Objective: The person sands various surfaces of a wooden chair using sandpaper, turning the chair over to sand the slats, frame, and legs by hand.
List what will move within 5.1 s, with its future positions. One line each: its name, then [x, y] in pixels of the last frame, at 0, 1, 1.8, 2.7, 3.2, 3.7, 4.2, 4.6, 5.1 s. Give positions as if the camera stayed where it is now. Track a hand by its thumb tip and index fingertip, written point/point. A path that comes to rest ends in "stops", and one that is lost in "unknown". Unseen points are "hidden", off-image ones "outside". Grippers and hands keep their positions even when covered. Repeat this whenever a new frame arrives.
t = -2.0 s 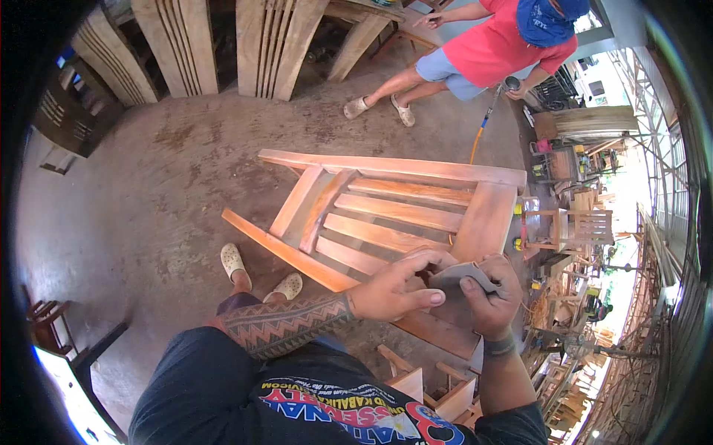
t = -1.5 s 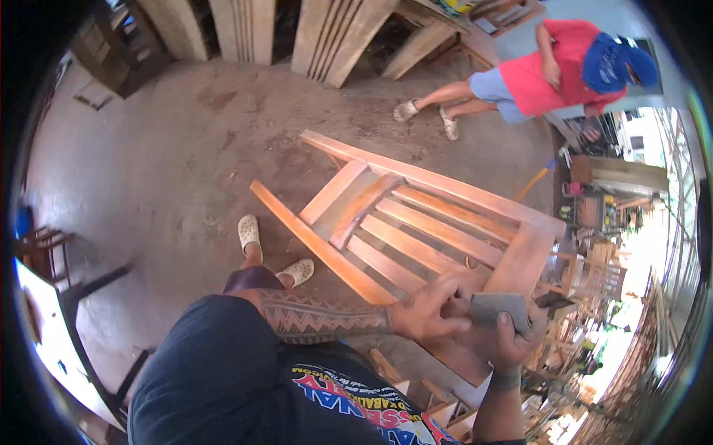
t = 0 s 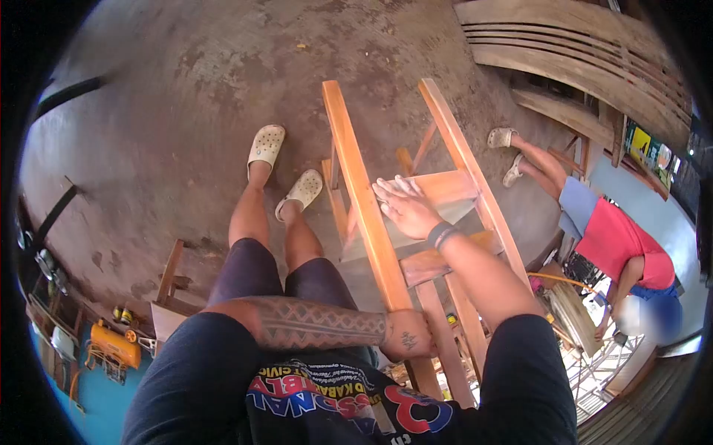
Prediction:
wooden slat-back chair: [426, 256] [436, 251] [434, 248] [498, 344] [512, 380] [511, 353] [517, 341] [521, 331] [515, 325]
folded gray sandpaper: [392, 191] [397, 198] [438, 173] outside [478, 435] [413, 238] [385, 227] [387, 224] [386, 234]
left hand: [405, 349]/[420, 348] [410, 350]/[417, 347] [404, 350]/[423, 347] outside/[469, 420] [468, 428]/[470, 427] [408, 235]/[413, 228] [377, 227]/[387, 231] [382, 225]/[386, 225] [373, 247]/[378, 230]
right hand: [386, 207]/[376, 189] [400, 212]/[392, 198] [424, 182]/[417, 168] outside/[507, 440] outside outside/[490, 433] [476, 439]/[483, 428] [470, 441]/[477, 429] [470, 440]/[476, 430]

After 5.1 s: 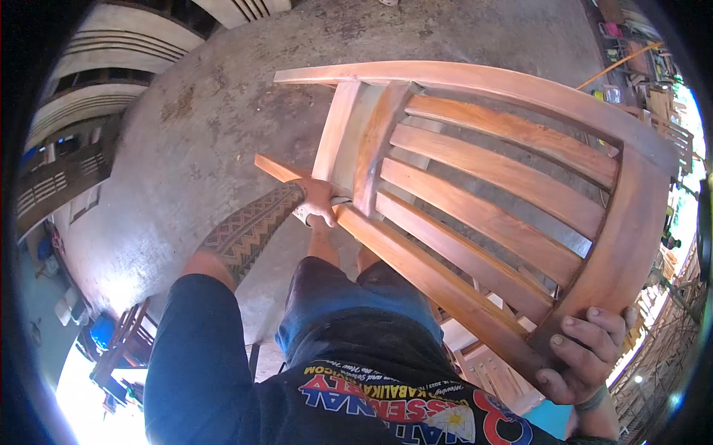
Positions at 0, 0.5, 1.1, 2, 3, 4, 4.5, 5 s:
wooden slat-back chair: [428, 169] [425, 168] [424, 168] [415, 173] [414, 171] stops
folded gray sandpaper: [340, 200] [342, 199] [329, 202] [345, 213] [308, 170] [315, 185] [317, 186] [328, 200]
left hand: [331, 224]/[340, 202] [328, 209]/[335, 206] [323, 209]/[340, 199] [347, 235]/[346, 203] [303, 178]/[307, 172] [315, 190]/[325, 186] [317, 188]/[324, 184] [338, 218]/[344, 204]
right hand: [540, 374]/[559, 348] [544, 369]/[561, 347] [548, 366]/[563, 344] [545, 370]/[562, 348] [546, 381]/[566, 356] [550, 384]/[569, 357] stops

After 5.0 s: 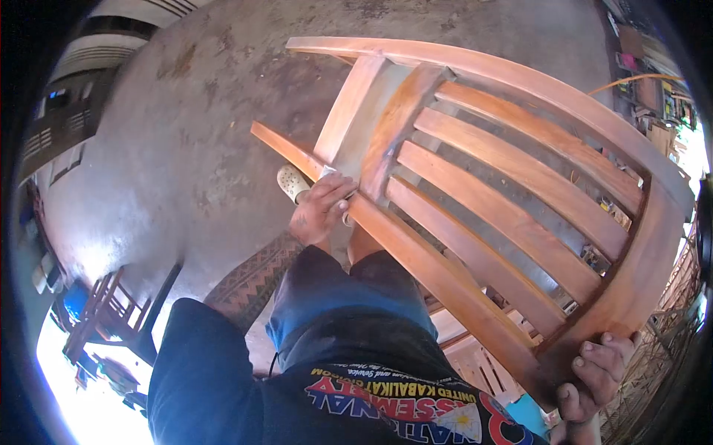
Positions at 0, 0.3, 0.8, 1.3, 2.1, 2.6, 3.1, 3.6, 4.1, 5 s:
wooden slat-back chair: [441, 156] [445, 158] [442, 162] [442, 162] [448, 159] [451, 163] [474, 181] [517, 207] [571, 255] [590, 278]
folded gray sandpaper: [333, 178] [324, 171] [359, 201] [361, 201] [342, 192] [367, 212] [440, 269] [505, 332] [520, 335] [499, 317]
left hand: [341, 199]/[350, 184] [327, 178]/[333, 173] [349, 209]/[370, 196] [350, 204]/[368, 194] [338, 214]/[350, 193] [363, 225]/[379, 207] [439, 284]/[456, 269] [473, 352]/[508, 330] [501, 342]/[526, 329] [483, 328]/[503, 312]
right hand: [562, 391]/[577, 370] [558, 390]/[577, 366] [556, 387]/[575, 363] [558, 384]/[576, 363] [558, 387]/[576, 364] [558, 388]/[576, 364] [559, 386]/[577, 360] [560, 396]/[579, 357] [565, 415]/[583, 361] [568, 396]/[587, 358]

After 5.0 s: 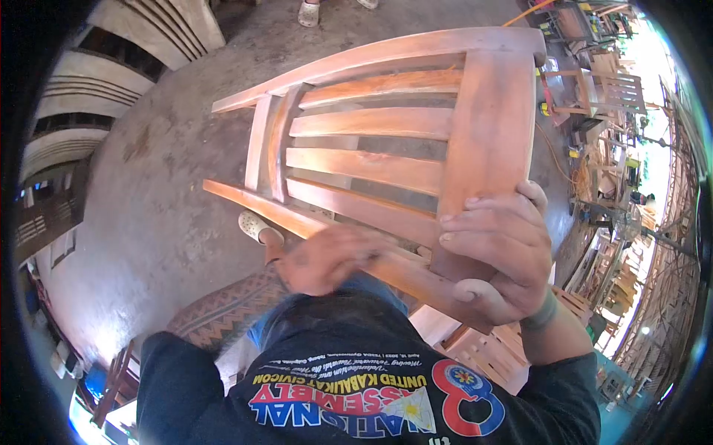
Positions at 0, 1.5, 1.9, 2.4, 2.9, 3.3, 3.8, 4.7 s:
wooden slat-back chair: [336, 145] [331, 418] [295, 398] [318, 152] [345, 143] [381, 150] [391, 152] [379, 158]
folded gray sandpaper: [379, 250] [394, 371] [342, 333] [253, 211] [278, 203] [287, 203] [231, 180] [223, 179]
left hand: [366, 264]/[382, 244] [411, 384]/[410, 361] [359, 342]/[359, 323] [264, 226]/[266, 217] [284, 217]/[294, 196] [256, 214]/[256, 195] [222, 194]/[221, 178] [230, 186]/[232, 184]
right hand: [444, 292]/[453, 240] [432, 436]/[420, 409] [468, 423]/[448, 399] [530, 212]/[551, 177] [518, 198]/[521, 189] [524, 194]/[529, 196] [523, 191]/[536, 191] [527, 193]/[523, 197]

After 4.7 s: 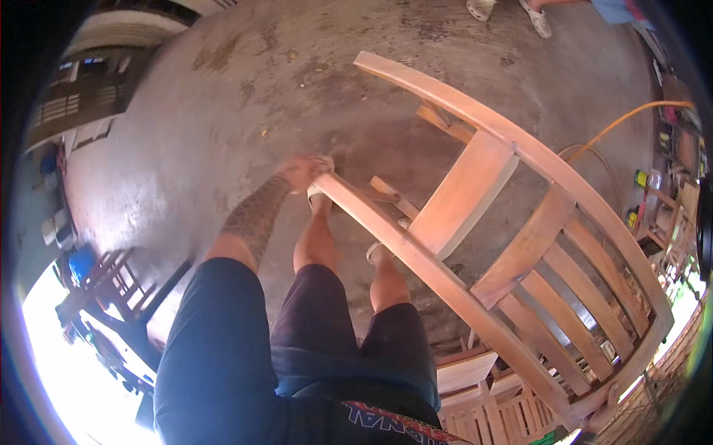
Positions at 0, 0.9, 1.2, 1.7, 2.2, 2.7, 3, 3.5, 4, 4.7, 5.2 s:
wooden slat-back chair: [521, 245] [522, 269] [521, 264] [519, 262] [510, 255] [508, 258] [506, 256] [507, 255] [509, 263] [581, 371] [591, 431]
folded gray sandpaper: [321, 165] [309, 161] [328, 188] [324, 177] [357, 193] [379, 215] [350, 189] [381, 220] [381, 223] [482, 335] [567, 441]
left hand: [328, 180]/[331, 176] [315, 171]/[320, 167] [328, 195]/[337, 186] [333, 183]/[340, 177] [357, 204]/[364, 202] [371, 213]/[375, 213] [350, 202]/[364, 197] [371, 219]/[381, 212] [373, 242]/[391, 225] [470, 344]/[498, 325] [548, 443]/[581, 438]
right hand: [620, 388]/[612, 378] [615, 416]/[616, 404] [600, 428]/[615, 406] [612, 421]/[617, 408] [620, 414]/[615, 404] [619, 415]/[619, 407] [619, 413]/[618, 407] [621, 412]/[618, 405] [600, 433]/[612, 417] outside/[631, 416] unknown

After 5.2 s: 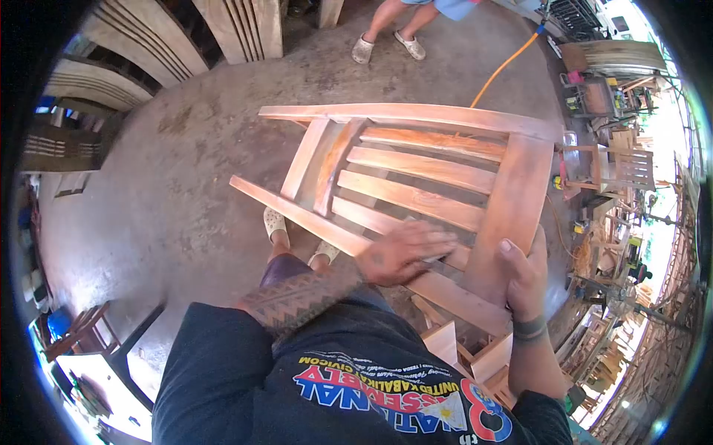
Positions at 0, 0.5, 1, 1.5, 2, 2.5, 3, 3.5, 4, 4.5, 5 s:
folded gray sandpaper: [437, 253] [412, 237] [349, 205] [383, 221] [434, 249] [375, 221] [369, 222] [395, 223] [351, 209] [450, 250] [392, 192]
left hand: [421, 263]/[448, 243] [404, 243]/[419, 226] [359, 211]/[365, 207] [370, 221]/[379, 214] [413, 256]/[433, 244] [383, 247]/[400, 227] [382, 225]/[393, 211] [384, 228]/[396, 216] [358, 213]/[362, 206] [433, 257]/[454, 240] [391, 211]/[401, 184]

